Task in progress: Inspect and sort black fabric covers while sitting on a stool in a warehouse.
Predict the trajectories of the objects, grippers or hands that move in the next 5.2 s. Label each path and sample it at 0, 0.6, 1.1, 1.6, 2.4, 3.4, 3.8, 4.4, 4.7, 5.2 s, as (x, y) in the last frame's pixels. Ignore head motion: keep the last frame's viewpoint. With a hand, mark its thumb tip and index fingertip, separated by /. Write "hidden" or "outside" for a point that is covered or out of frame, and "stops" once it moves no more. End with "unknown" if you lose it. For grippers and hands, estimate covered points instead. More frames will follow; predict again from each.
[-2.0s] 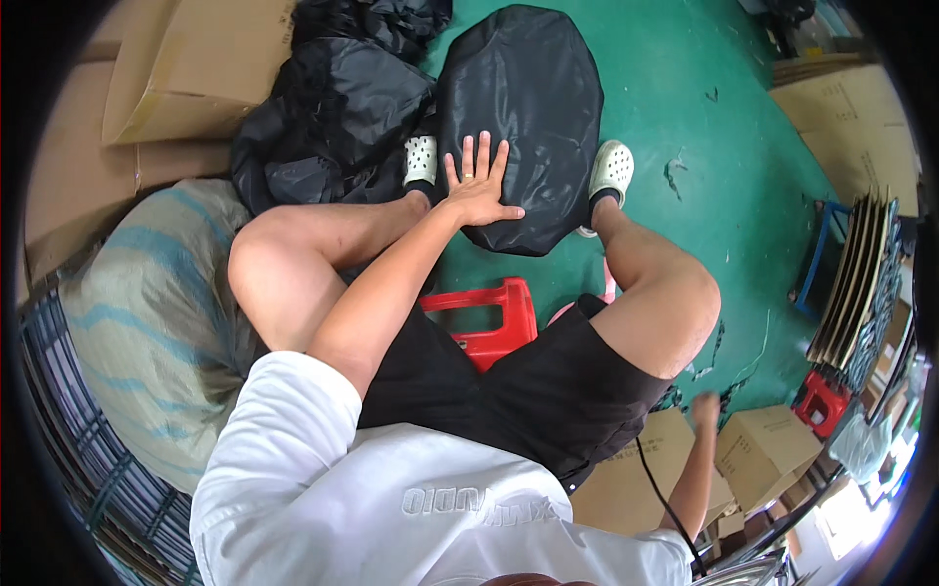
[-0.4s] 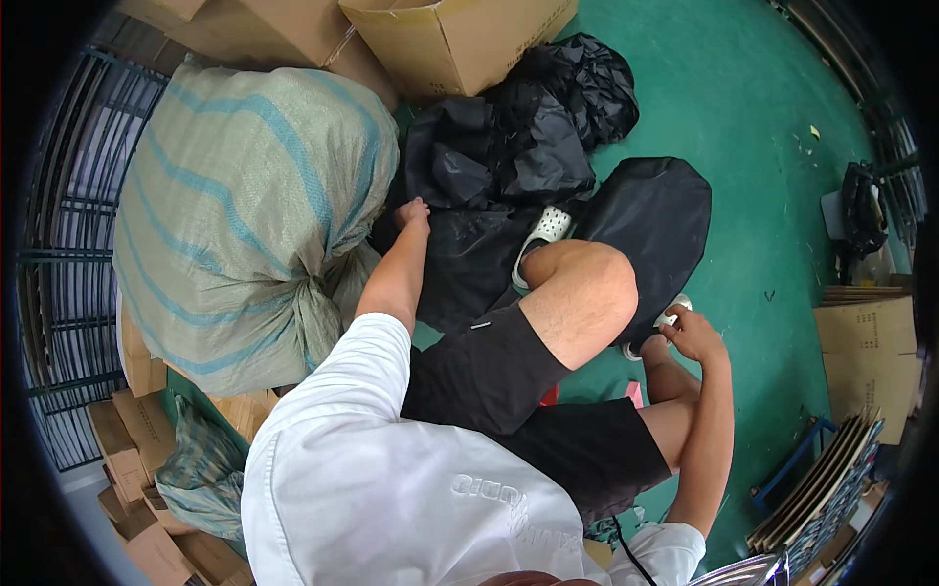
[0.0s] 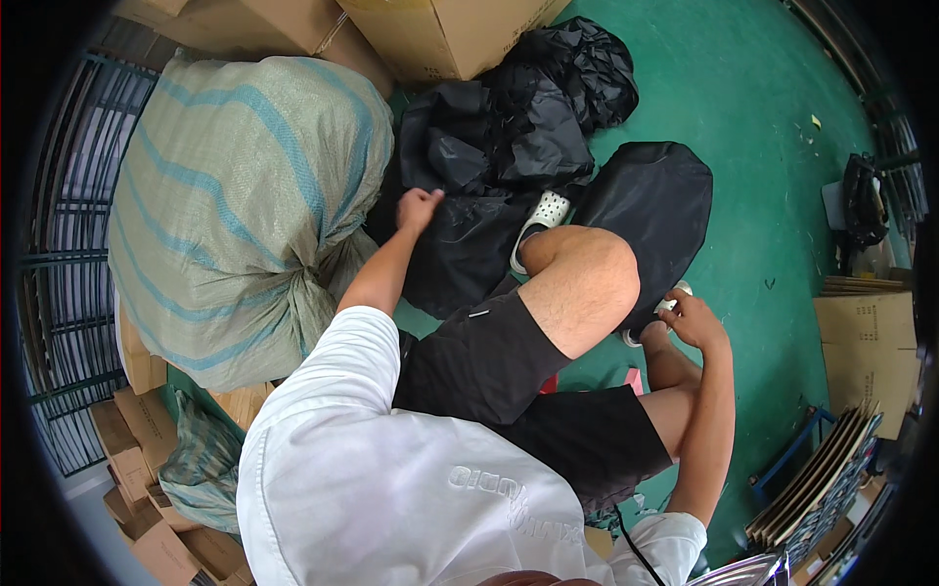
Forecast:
black fabric cover: (458, 252) (470, 251) (468, 251) (472, 246) (774, 269) (720, 210) (733, 209) (720, 228) (741, 229) (753, 244)
left hand: (441, 194)/(429, 201) (458, 229)/(450, 226) (451, 220)/(444, 220) (448, 211)/(456, 210) (884, 200)/(854, 235) (683, 109)/(687, 117) (680, 91)/(685, 98) (686, 164)/(681, 169) (704, 159)/(703, 172) (687, 118)/(720, 141)
right hand: (663, 313)/(669, 299) (663, 315)/(669, 302) (663, 316)/(670, 304) (663, 316)/(669, 305) (723, 232)/(741, 195) (765, 247)/(763, 233) (797, 251)/(792, 242) (788, 246)/(783, 238) (805, 264)/(801, 249) (815, 285)/(814, 257)

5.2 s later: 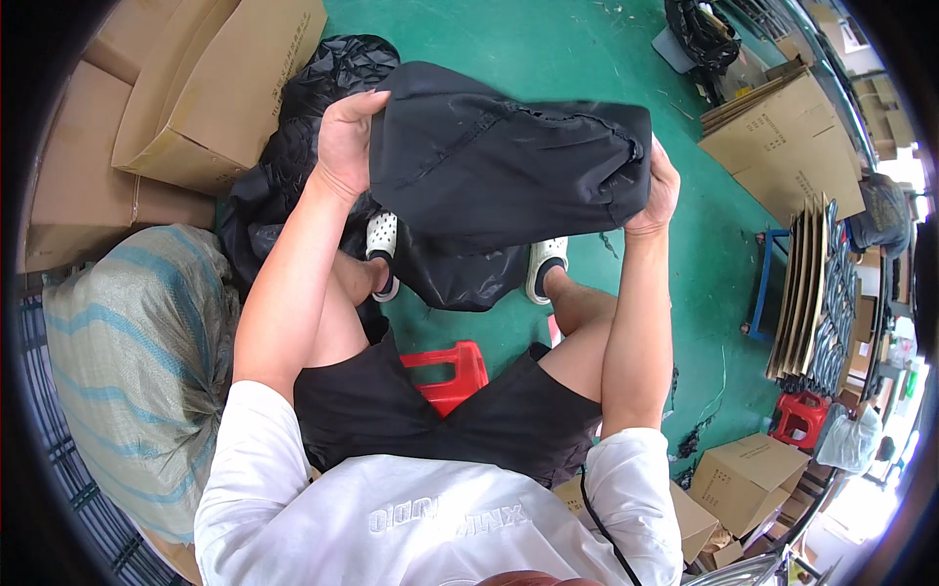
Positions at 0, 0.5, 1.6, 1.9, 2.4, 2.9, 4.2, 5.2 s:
black fabric cover: (506, 164) (506, 153) (501, 164) (505, 157) (515, 158) (503, 326) (458, 206) (489, 208)
left hand: (378, 93)/(424, 86) (356, 120)/(421, 94) (398, 125)/(446, 101) (401, 100)/(442, 86) (391, 132)/(417, 130) (326, 271)/(360, 259) (411, 121)/(410, 131) (486, 234)/(492, 232)
right hand: (651, 140)/(629, 114) (649, 142)/(624, 108) (607, 147)/(593, 141) (615, 136)/(598, 136) (631, 158)/(609, 153) (617, 252)/(593, 250) (513, 127)/(516, 134) (521, 265)/(519, 268)

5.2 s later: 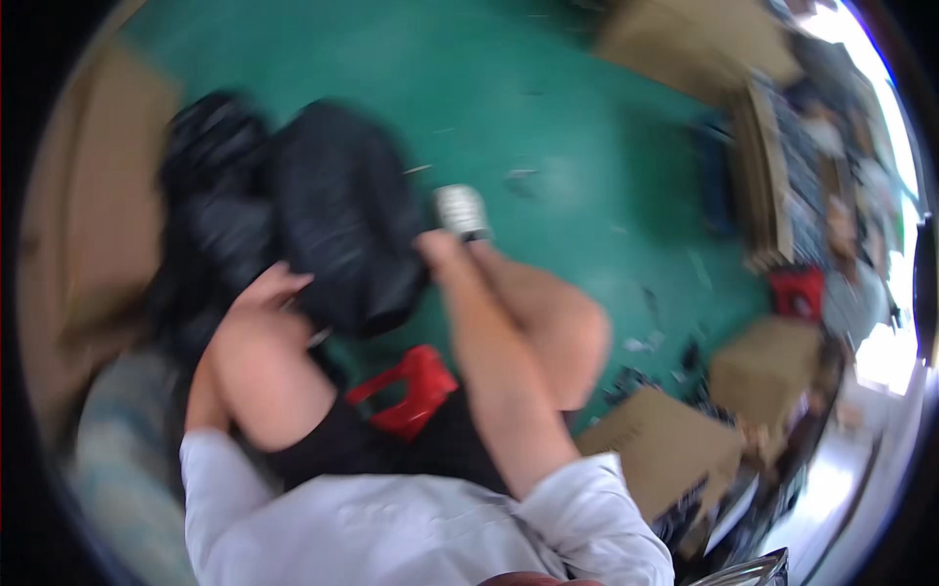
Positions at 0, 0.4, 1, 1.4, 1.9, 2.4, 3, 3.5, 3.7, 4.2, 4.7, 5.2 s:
black fabric cover: (349, 217) (332, 221) (339, 225) (318, 229) (318, 229) (315, 219) stops
left hand: (338, 258)/(351, 246) (299, 308)/(293, 315) (295, 302)/(296, 305) (257, 227)/(254, 227) (335, 148)/(323, 112) (280, 121)/(257, 121) (342, 251)/(304, 225) (368, 284)/(317, 229) (368, 285)/(317, 230) (362, 278)/(313, 231) (358, 259)/(316, 229) unknown
right hand: (418, 250)/(418, 253) (422, 264)/(427, 264) (441, 269)/(448, 275) (388, 171)/(393, 168) (339, 249)/(341, 225) (335, 259)/(334, 233) (337, 250)/(337, 223) (351, 246)/(350, 218) (351, 241)/(351, 213) (353, 241)/(350, 207) (356, 233)/(352, 204) outside

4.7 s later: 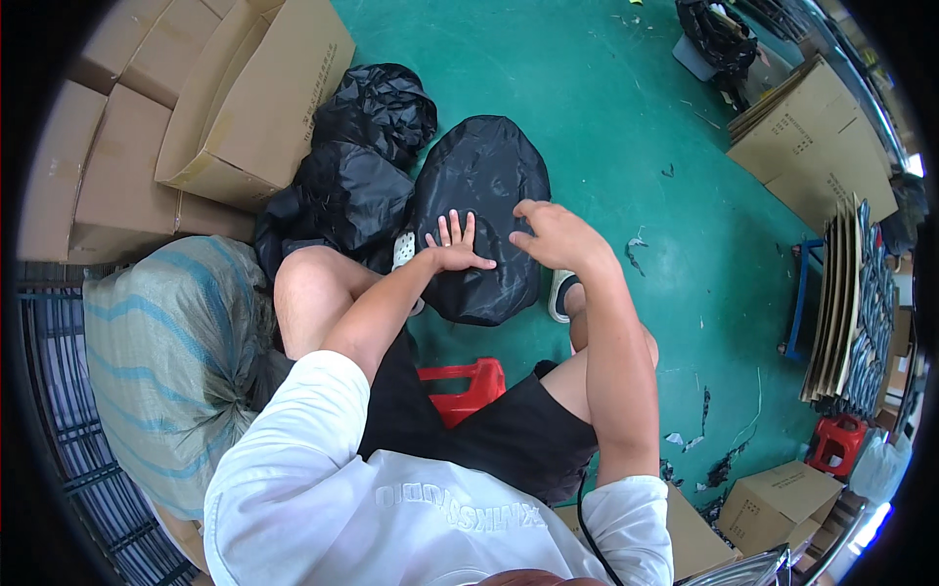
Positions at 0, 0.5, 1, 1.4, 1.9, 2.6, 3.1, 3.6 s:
left hand: (493, 262)/(466, 221) outside (224, 516)/(183, 486) (150, 222)/(146, 198) (312, 274)/(306, 277) (319, 271)/(310, 273) (321, 274)/(308, 267) (253, 250)/(255, 248)
right hand: (517, 234)/(521, 211) outside unknown

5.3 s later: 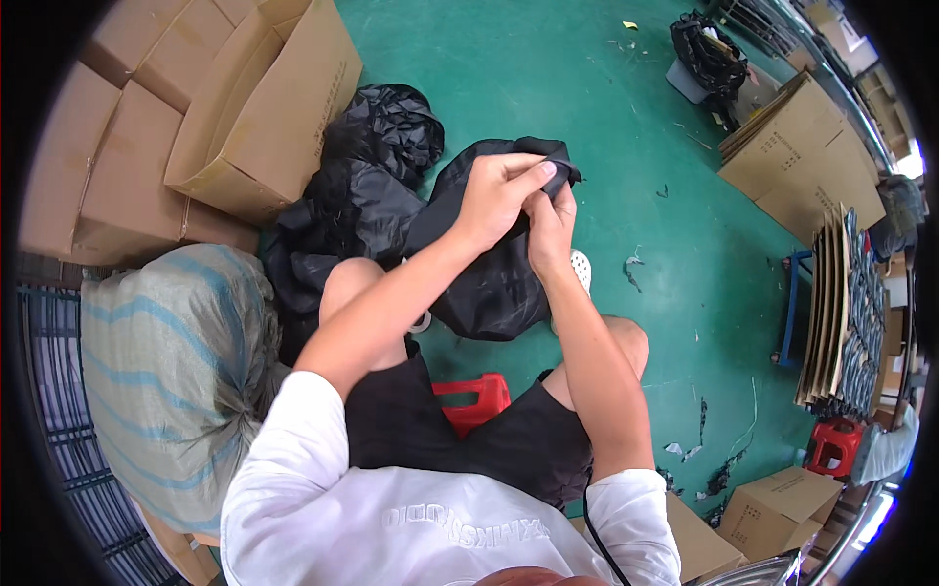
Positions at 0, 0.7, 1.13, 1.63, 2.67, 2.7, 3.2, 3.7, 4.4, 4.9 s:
black fabric cover: (462, 212) (513, 229) (555, 254) (560, 252) (529, 208) (536, 209) (531, 218) (512, 278) (658, 332) (728, 334)
left hand: (554, 170)/(562, 177) (513, 169)/(537, 157) (546, 217)/(571, 225) (555, 223)/(557, 224) (358, 63)/(406, 59) (348, 44)/(397, 38) (299, 62)/(359, 42) (626, 222)/(608, 208) (467, 253)/(469, 247) (577, 317)/(591, 290)
right hand: (528, 185)/(533, 166) (547, 235)/(535, 198) (623, 233)/(592, 197) (652, 227)/(623, 193) (759, 132)/(725, 92) (774, 119)/(739, 76) (798, 159)/(753, 108) (565, 239)/(564, 146) (820, 284)/(814, 274) (871, 380)/(868, 354)

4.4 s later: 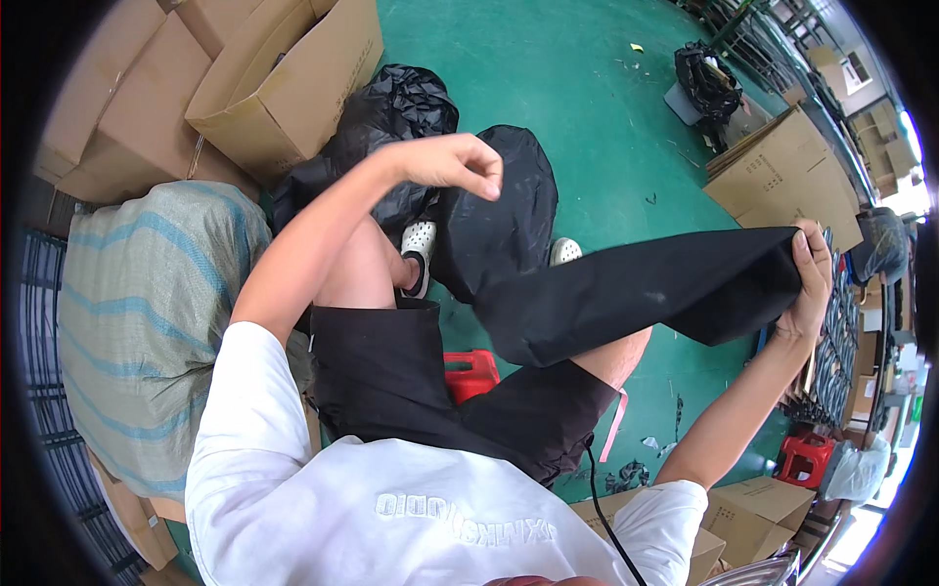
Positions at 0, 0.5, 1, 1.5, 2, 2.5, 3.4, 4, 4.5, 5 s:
black fabric cover: (653, 290) (715, 299) (640, 309) (523, 227) (496, 232) (511, 226) (507, 248) (499, 214) (489, 234) (488, 223)
left hand: (494, 199)/(495, 196) (573, 287)/(586, 265) (591, 218)/(615, 221) (529, 123)/(509, 136) (433, 153)/(445, 141) (453, 115)/(477, 131) (450, 184)/(458, 175) (479, 113)/(479, 128) (465, 146)/(457, 155) (435, 164)/(444, 176)
right hand: (792, 232)/(787, 227) (843, 275)/(837, 266) (751, 403)/(739, 384) (552, 224)/(534, 205) (594, 218)/(575, 210) (601, 207)/(574, 204) (568, 195)/(561, 205) (553, 150)/(552, 159) (538, 168)/(543, 180) (554, 212)/(544, 222)

